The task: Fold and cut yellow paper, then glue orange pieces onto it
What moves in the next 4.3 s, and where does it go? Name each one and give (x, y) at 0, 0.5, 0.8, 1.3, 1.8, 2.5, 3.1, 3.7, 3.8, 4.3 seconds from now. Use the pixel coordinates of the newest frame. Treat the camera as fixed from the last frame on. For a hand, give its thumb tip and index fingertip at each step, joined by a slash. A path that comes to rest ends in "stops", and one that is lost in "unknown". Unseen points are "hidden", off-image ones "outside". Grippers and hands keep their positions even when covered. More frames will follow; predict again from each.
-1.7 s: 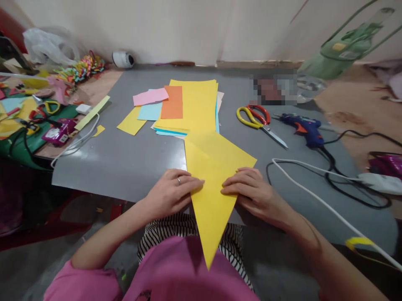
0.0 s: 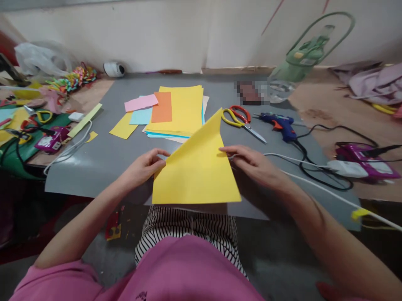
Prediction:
folded yellow paper sheet: (198, 169) (194, 182) (195, 186) (205, 157) stops
left hand: (166, 160)/(169, 154) (158, 208)/(171, 176) (156, 206)/(172, 182) (173, 160)/(171, 163) (170, 161)/(167, 152) (170, 162)/(169, 160) (173, 168)/(194, 166) (179, 175)/(198, 176) (188, 179)/(198, 177) (202, 196)/(209, 175)
right hand: (232, 156)/(219, 147) (221, 215)/(206, 191) (223, 198)/(210, 191) (222, 165)/(230, 171) (219, 165)/(232, 171) (220, 165)/(231, 172) (220, 166)/(232, 172) (221, 166)/(231, 172) (222, 166)/(230, 172) (228, 169)/(231, 153)

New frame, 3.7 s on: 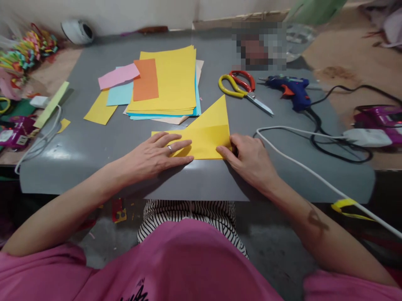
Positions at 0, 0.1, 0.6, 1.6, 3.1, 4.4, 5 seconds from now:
left hand: (172, 161)/(193, 160) (181, 165)/(193, 161) (198, 182)/(206, 158) (202, 191)/(204, 154) (158, 143)/(158, 133) (133, 147)/(158, 141) (185, 194)/(181, 146)
right hand: (219, 147)/(231, 152) (220, 147)/(230, 152) (228, 149)/(231, 130) (228, 163)/(217, 159) (227, 163)/(207, 156) (227, 164)/(211, 159) (226, 164)/(212, 158)

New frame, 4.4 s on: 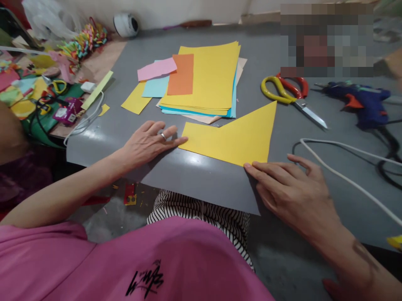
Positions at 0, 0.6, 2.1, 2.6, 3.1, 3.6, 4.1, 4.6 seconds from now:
folded yellow paper sheet: (234, 140) (234, 141) (223, 141) (225, 113) (205, 161) (206, 169) (197, 174) (194, 178)
left hand: (160, 141)/(185, 138) (205, 197)/(208, 148) (183, 97)/(184, 105) unknown
right hand: (257, 175)/(240, 166) (257, 175)/(241, 166) (284, 140)/(267, 140) (323, 98)/(285, 114) (234, 146)/(232, 150) (227, 183)/(220, 164) (223, 188)/(217, 167) (219, 186)/(213, 169)

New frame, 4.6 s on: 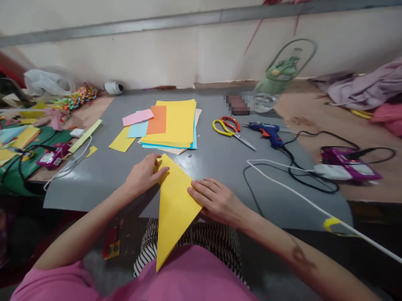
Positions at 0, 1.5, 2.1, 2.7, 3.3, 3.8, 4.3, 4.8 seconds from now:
folded yellow paper sheet: (175, 201) (168, 159) (180, 172) (171, 178) (167, 183) (166, 181) (184, 190) (184, 190)
scissors with red and yellow handles: (232, 131) (232, 131) (232, 131) (232, 131) (219, 132) (218, 143) stops
thin metal blade: hidden hidden hidden hidden (231, 119) (221, 121) (205, 123) (205, 151)
left hand: (166, 166)/(161, 158) (172, 128)/(171, 131) (182, 141)/(186, 133) (172, 148)/(171, 142) (170, 157)/(170, 151) (170, 155)/(170, 152) (181, 146)/(182, 138) (203, 157)/(203, 168)
right hand: (195, 204)/(188, 190) (197, 153)/(196, 153) (205, 133)/(187, 142) (222, 128)/(219, 123) (207, 144)/(209, 140) (213, 118)/(217, 112) (208, 116)/(207, 122) (203, 150)/(205, 153)

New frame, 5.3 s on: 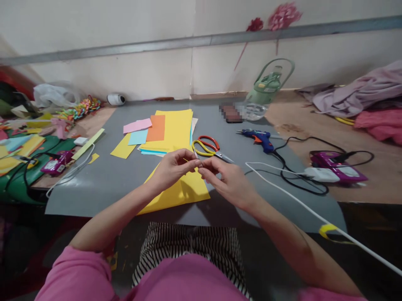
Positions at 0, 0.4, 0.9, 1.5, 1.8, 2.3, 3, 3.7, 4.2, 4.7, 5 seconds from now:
folded yellow paper sheet: (181, 191) (181, 191) (181, 191) (181, 191) (181, 191) (181, 191) (181, 191) (164, 177) (168, 179) (170, 179) (172, 179)
thin metal blade: (199, 166) (196, 167) (202, 160) (203, 170) (202, 170) (199, 172) (207, 165) (213, 179) (206, 186) (220, 177) (221, 185)
left hand: (201, 161)/(196, 163) (195, 162)/(193, 164) (194, 159)/(191, 162) (196, 163)/(197, 162) (196, 163)/(195, 165) (199, 168)/(194, 171) (199, 173)/(194, 173) (201, 206)/(196, 184) (169, 166)/(162, 149) unknown
right hand: (200, 169)/(198, 172) (197, 171)/(199, 177) (199, 169)/(202, 175) (200, 174)/(200, 175) (200, 175)/(198, 170) (199, 172)/(202, 180) (208, 164)/(210, 169) (220, 180)/(214, 178) (214, 191)/(206, 186) (226, 184)/(221, 177) (223, 189)/(217, 182)

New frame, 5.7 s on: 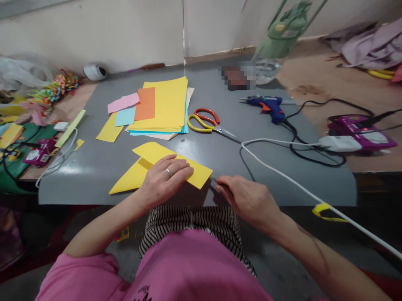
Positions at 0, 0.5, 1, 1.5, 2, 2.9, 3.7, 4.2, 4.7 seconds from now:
scissors with red and yellow handles: (210, 125) (210, 125) (210, 125) (210, 125) (210, 125) (207, 122) (208, 155) (232, 162) (248, 179)
thin metal blade: (214, 179) (210, 175) (205, 177) (203, 176) (203, 175) hidden (208, 107) stops
left hand: (182, 174)/(193, 173) (196, 216)/(197, 176) (190, 217)/(198, 173) unknown
right hand: (217, 186)/(214, 185) (213, 180)/(214, 177) (211, 182)/(211, 182) (210, 180)/(210, 182) (209, 178)/(208, 180) (216, 125)/(215, 125) (209, 161)/(211, 167) (238, 168)/(238, 158) (241, 200)/(247, 179)

